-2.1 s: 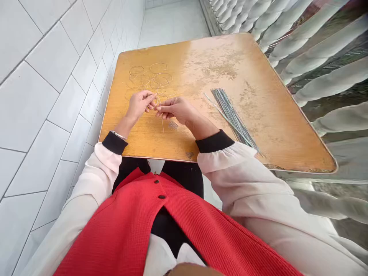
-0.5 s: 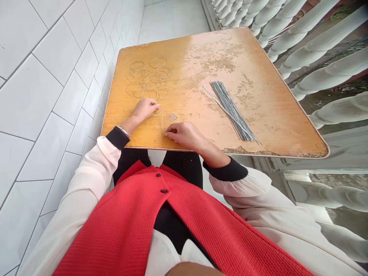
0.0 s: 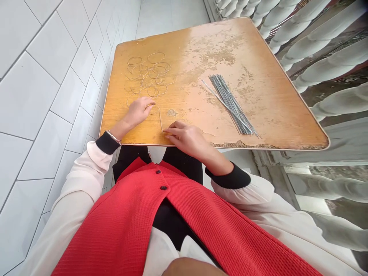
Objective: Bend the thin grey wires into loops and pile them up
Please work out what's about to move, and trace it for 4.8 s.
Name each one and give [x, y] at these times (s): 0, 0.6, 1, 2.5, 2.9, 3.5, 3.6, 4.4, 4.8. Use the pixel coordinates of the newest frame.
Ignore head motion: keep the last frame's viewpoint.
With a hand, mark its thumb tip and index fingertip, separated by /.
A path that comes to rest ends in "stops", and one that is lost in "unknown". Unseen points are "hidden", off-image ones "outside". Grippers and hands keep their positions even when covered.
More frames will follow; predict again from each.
thin grey wire: [219, 100] [219, 100] [219, 100] [221, 90] [167, 98] [170, 92] [170, 91] [168, 84] [169, 85]
left hand: [150, 106]/[156, 106] [154, 114]/[158, 105] [155, 110]/[158, 101] [146, 95]/[148, 89] [146, 83]/[152, 73] [143, 79]/[142, 86] [140, 79]/[142, 85] [155, 74]/[159, 80] [160, 78]/[164, 81]
right hand: [168, 134]/[162, 134] [161, 140]/[158, 138] [212, 102]/[211, 102] [220, 87]/[216, 90] [162, 99]/[164, 99] [163, 94]/[166, 97] [164, 90]/[168, 95] [170, 78]/[170, 86] [171, 80]/[171, 85]

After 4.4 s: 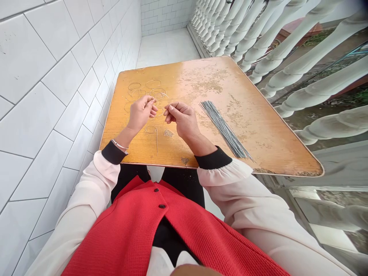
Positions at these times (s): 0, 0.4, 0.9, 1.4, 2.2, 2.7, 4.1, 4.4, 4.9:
left hand: [153, 99]/[156, 104] [157, 102]/[160, 105] [149, 107]/[151, 107] [154, 107]/[154, 107] [156, 109]/[156, 109] [153, 112]/[154, 108] [158, 111]/[155, 110] stops
right hand: [165, 103]/[166, 110] [166, 105]/[167, 109] [162, 112]/[163, 112] [163, 111]/[166, 110] [162, 111]/[166, 111] [163, 114]/[165, 113] [160, 114]/[164, 114] [158, 115]/[162, 116] [157, 116]/[161, 116]

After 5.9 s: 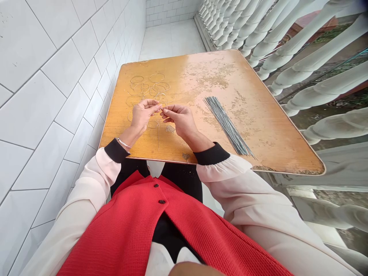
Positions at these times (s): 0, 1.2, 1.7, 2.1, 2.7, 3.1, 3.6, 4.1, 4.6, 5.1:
left hand: [160, 105]/[157, 104] [160, 101]/[159, 101] [157, 97]/[159, 106] [159, 98]/[160, 106] [155, 97]/[153, 106] [152, 94]/[151, 108] [153, 97]/[151, 108] [150, 98]/[151, 94] [153, 112]/[157, 95] [157, 114]/[157, 101]

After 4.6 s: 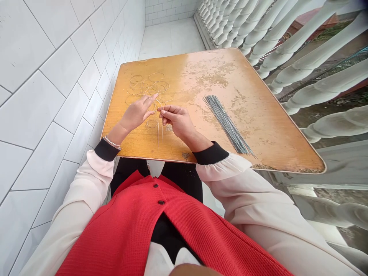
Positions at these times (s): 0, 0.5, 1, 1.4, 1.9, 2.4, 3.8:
left hand: [153, 112]/[157, 95] [157, 114]/[156, 100] [159, 113]/[154, 106] [152, 115]/[159, 99] [154, 118]/[160, 101] [159, 115]/[160, 103] [149, 111]/[151, 110]

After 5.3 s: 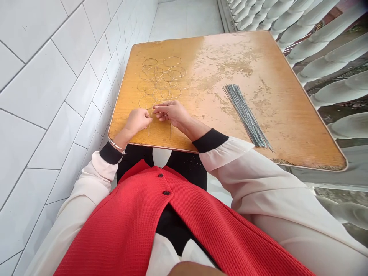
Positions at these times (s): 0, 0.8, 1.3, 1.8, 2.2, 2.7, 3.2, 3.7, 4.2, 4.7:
straight thin grey wire: hidden hidden hidden hidden hidden [226, 124] [208, 121] [208, 117] stops
straight thin grey wire: hidden hidden hidden hidden hidden [228, 126] [211, 122] [213, 115] stops
left hand: [149, 120]/[147, 123] [151, 128]/[150, 131] [157, 119]/[150, 125] [144, 109]/[140, 116] [146, 112]/[143, 114] [148, 114]/[157, 107] [152, 114]/[157, 112] [154, 115]/[159, 110] [155, 116]/[160, 107] [141, 105]/[144, 104]
right hand: [153, 109]/[154, 110] [158, 113]/[162, 114] [225, 105]/[226, 102] [247, 111]/[250, 110] unknown

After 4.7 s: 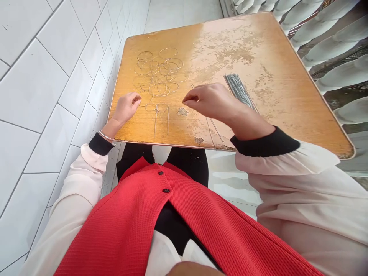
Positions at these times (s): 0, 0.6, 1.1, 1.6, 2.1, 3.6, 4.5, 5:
thin grey wire: [156, 113] [156, 113] [155, 112] [156, 112] hidden [157, 94] [163, 101] [161, 103]
left hand: [138, 101]/[141, 101] [146, 106]/[143, 108] [145, 104]/[145, 106] [148, 110]/[149, 115] [141, 104]/[145, 110] [152, 90]/[153, 99] [161, 104]/[158, 110] [160, 101]/[159, 105]
right hand: [188, 102]/[182, 107] [180, 104]/[176, 107] [161, 104]/[156, 105] [170, 98]/[167, 101] unknown

